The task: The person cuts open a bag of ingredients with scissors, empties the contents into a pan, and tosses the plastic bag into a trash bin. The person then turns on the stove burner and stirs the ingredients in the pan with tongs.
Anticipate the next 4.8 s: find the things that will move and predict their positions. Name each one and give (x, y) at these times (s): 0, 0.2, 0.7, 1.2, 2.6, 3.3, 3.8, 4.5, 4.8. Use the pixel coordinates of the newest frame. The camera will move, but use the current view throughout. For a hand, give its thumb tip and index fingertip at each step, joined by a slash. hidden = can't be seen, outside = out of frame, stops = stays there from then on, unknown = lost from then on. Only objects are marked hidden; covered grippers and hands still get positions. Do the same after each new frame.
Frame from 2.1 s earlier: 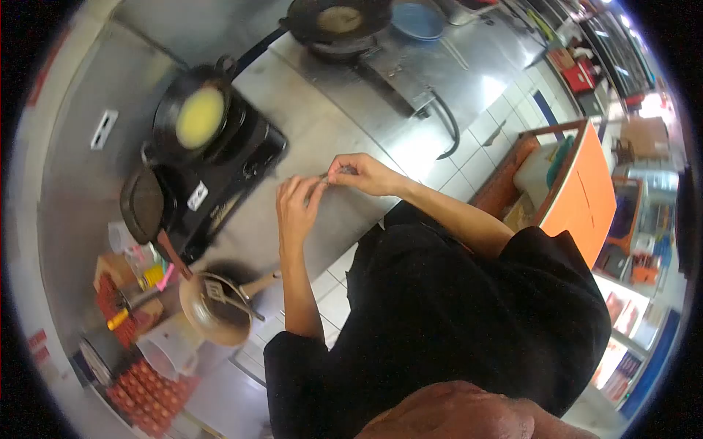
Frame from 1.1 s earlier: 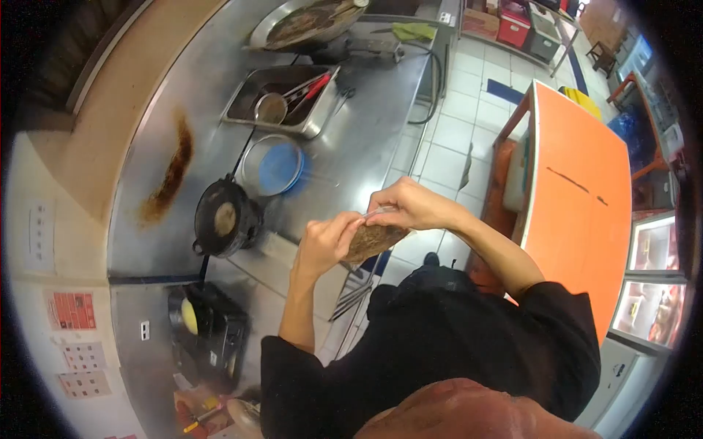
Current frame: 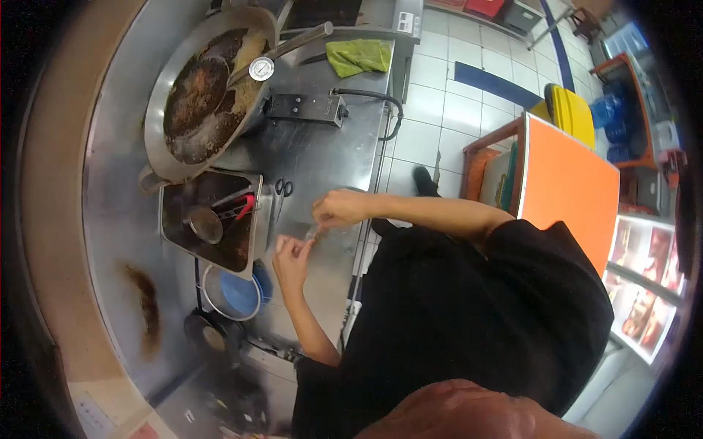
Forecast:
clear plastic ingredient bag: (314, 233) (315, 210) (315, 201) (315, 205) (314, 212) (315, 214) (316, 215) (317, 215) (305, 225)
long-handled mesh skimmer: (236, 77) (236, 77) (233, 80) (236, 75) (228, 70) (224, 70) stops
left hand: (306, 240)/(301, 246) (299, 225)/(296, 227) (302, 212)/(300, 215) (302, 214)/(300, 221) (300, 217)/(298, 226) (303, 219)/(302, 227) (303, 220)/(302, 228) (304, 222)/(305, 226) (290, 232)/(289, 230)
right hand: (325, 229)/(326, 222) (320, 184)/(317, 181) (309, 22)/(313, 38) (321, 34)/(330, 37) (320, 47)/(309, 57) (302, 51)/(292, 62) (304, 53)/(295, 62) (302, 51)/(293, 60) (296, 48)/(290, 63)

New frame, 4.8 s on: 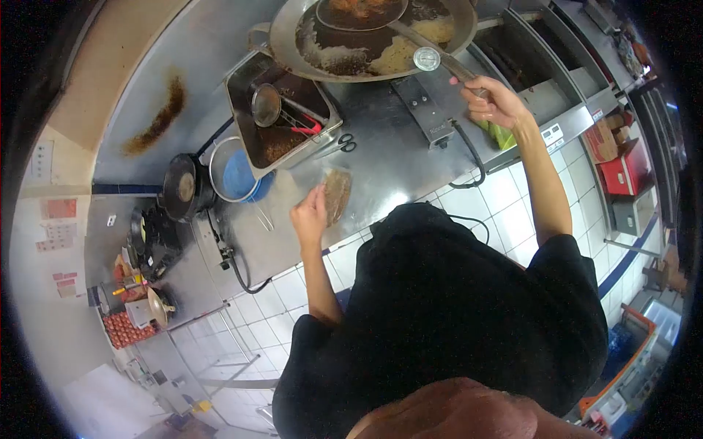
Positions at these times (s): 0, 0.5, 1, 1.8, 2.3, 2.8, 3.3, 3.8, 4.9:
clear plastic ingredient bag: (336, 194) (323, 204) (314, 206) (311, 214) (310, 217) (311, 219) (311, 219) (312, 219) (311, 212)
black-handled scissors: (342, 145) (342, 145) (340, 144) (348, 169) (339, 182) (325, 191) (323, 195) (320, 197) (310, 196)
long-handled mesh skimmer: (399, 26) (406, 36) (486, 65) stops
left hand: (321, 189)/(322, 186) (309, 199)/(308, 201) (297, 203)/(298, 203) (303, 194)/(302, 189) (307, 199)/(308, 195) (305, 203)/(306, 199) (304, 204)/(304, 199) (303, 204)/(303, 200) (294, 197)/(296, 192)
right hand: (470, 81)/(453, 84) (485, 75)/(457, 81) (347, 150)/(342, 144) (357, 178)/(355, 168) (354, 190)/(340, 177) (338, 192)/(326, 189) (334, 202)/(321, 191) (333, 197)/(320, 193) (318, 199)/(313, 191)

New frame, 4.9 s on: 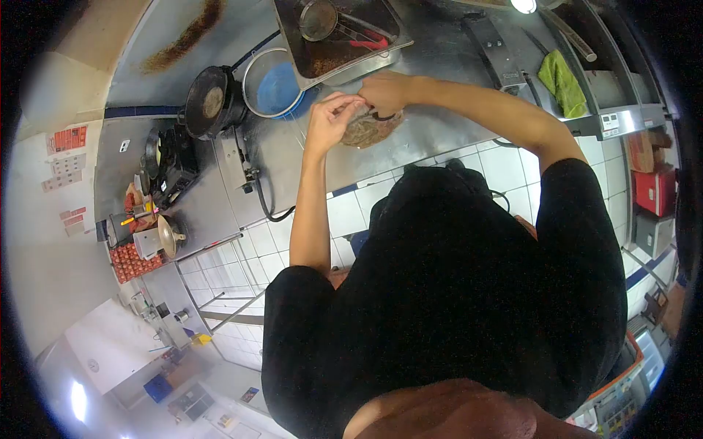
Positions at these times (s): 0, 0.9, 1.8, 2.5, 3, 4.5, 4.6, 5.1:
clear plastic ingredient bag: (369, 128) (362, 128) (362, 120) (260, 132) (174, 140) (182, 122) (180, 121) (175, 126)
black-handled scissors: (370, 111) (350, 120) (430, 107) stops
left hand: (358, 103)/(360, 99) (301, 116)/(306, 113) (330, 112)/(334, 113) (204, 116)/(210, 115) (163, 125)/(175, 128) (177, 106)/(181, 116) (177, 108)/(182, 114) (169, 101)/(174, 107)
right hand: (381, 114)/(376, 104) (372, 119)/(363, 112) (436, 119)/(439, 93) (286, 144)/(289, 124) (171, 148)/(176, 146) (181, 114)/(180, 121) (179, 115)/(179, 121) (175, 126)/(175, 130)

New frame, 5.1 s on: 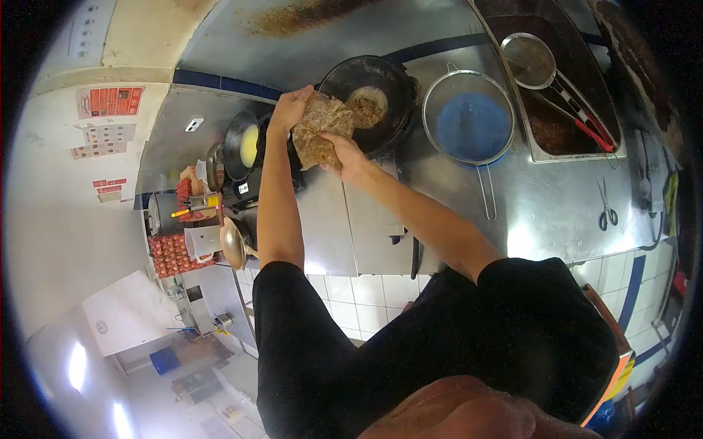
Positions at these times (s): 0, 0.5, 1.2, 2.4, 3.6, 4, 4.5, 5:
clear plastic ingredient bag: (323, 131) (332, 128) (335, 123) (334, 116) (319, 108) (312, 103) (315, 98) (315, 96)
left hand: (312, 86)/(313, 96) (328, 96)/(327, 95) (322, 109)/(327, 108) (309, 113)/(319, 109) (285, 107)/(290, 100) (272, 101)/(280, 87) (281, 92)/(280, 89) (278, 92)/(276, 87)
right hand: (323, 131)/(318, 135) (323, 121)/(320, 126) (328, 113)/(320, 118) (340, 115)/(340, 101) (305, 77)/(307, 69) (305, 71)/(308, 66) (324, 61)/(328, 58) (333, 60)/(336, 57)

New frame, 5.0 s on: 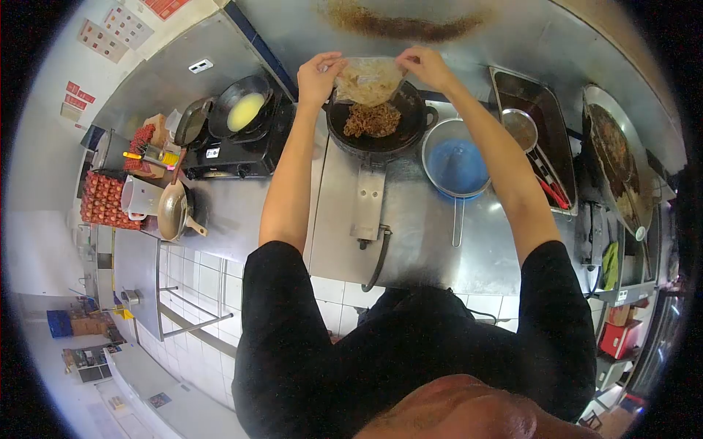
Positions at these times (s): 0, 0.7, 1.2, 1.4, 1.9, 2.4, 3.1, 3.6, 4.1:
clear plastic ingredient bag: (367, 81) (366, 89) (365, 90) (364, 90) (366, 89) (363, 89) (368, 93) (384, 82) (373, 79)
left hand: (342, 61)/(340, 57) (334, 67)/(334, 68) (333, 68)/(334, 70) (335, 68)/(335, 69) (333, 69)/(332, 70) (332, 66)/(331, 67) (360, 72)/(357, 61) (364, 83)/(359, 76) (350, 77)/(347, 73)
right hand: (398, 62)/(398, 62) (391, 69)/(395, 68) (388, 75)/(394, 73) (386, 77)/(393, 75) (386, 75)/(395, 74) (384, 72)/(397, 75) (372, 78)/(375, 68) (384, 70)/(394, 68) (398, 63)/(401, 63)

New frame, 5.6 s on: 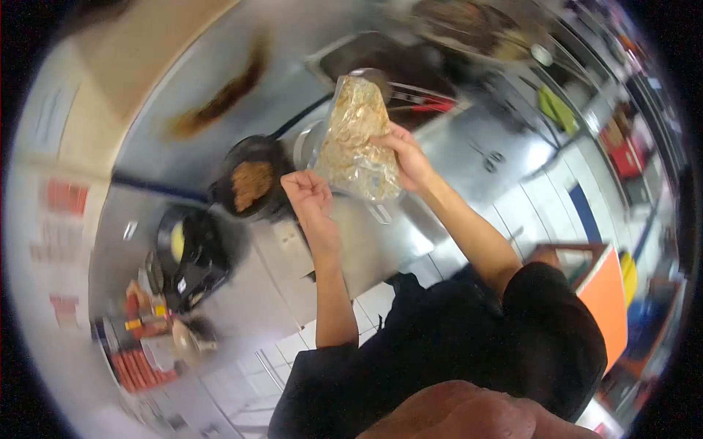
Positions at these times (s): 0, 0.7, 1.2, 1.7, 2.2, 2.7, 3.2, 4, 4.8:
clear plastic ingredient bag: (356, 140) (642, 227) (652, 237) (642, 264) (632, 240) hidden hidden hidden hidden
yellow trash bin lid: (627, 277) (627, 277) (627, 277) (631, 281) (653, 281) (652, 286) (663, 255) hidden hidden
left hand: (324, 185)/(307, 184) (649, 229)/(648, 226) (658, 205)/(658, 203) (637, 262)/(635, 262) (656, 284)/(652, 287) (655, 282)/(655, 292) (619, 218)/(616, 225) (322, 295)/(312, 297) (313, 277)/(319, 279)
right hand: (374, 140)/(360, 122) (642, 230)/(642, 224) (654, 239)/(651, 245) (643, 267)/(639, 273) (633, 247)/(628, 249) (634, 245)/(633, 248) (603, 203)/(597, 211) (489, 222)/(466, 207) (471, 230)/(447, 205)

